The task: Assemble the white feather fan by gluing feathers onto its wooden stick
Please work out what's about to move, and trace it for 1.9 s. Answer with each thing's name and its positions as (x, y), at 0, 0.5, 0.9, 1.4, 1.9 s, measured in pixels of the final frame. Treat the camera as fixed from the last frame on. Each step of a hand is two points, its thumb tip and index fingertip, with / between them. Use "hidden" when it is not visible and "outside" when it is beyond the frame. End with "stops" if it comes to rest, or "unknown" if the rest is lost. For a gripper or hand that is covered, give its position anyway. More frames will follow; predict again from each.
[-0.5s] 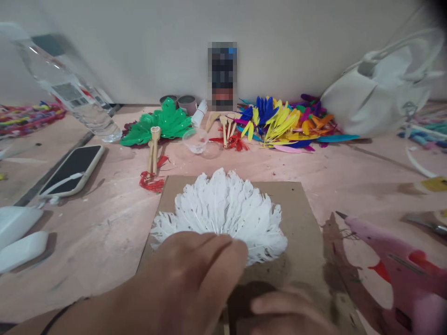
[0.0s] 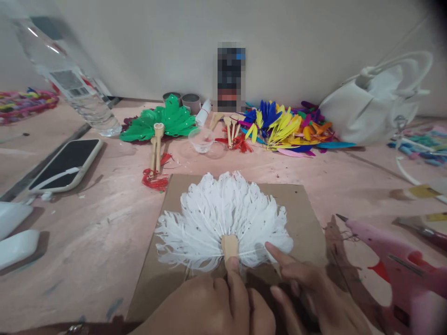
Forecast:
left hand: (236, 297)/(250, 294) (231, 303)/(244, 302) (228, 309)/(242, 300) (228, 304)/(242, 293) (227, 306)/(235, 304)

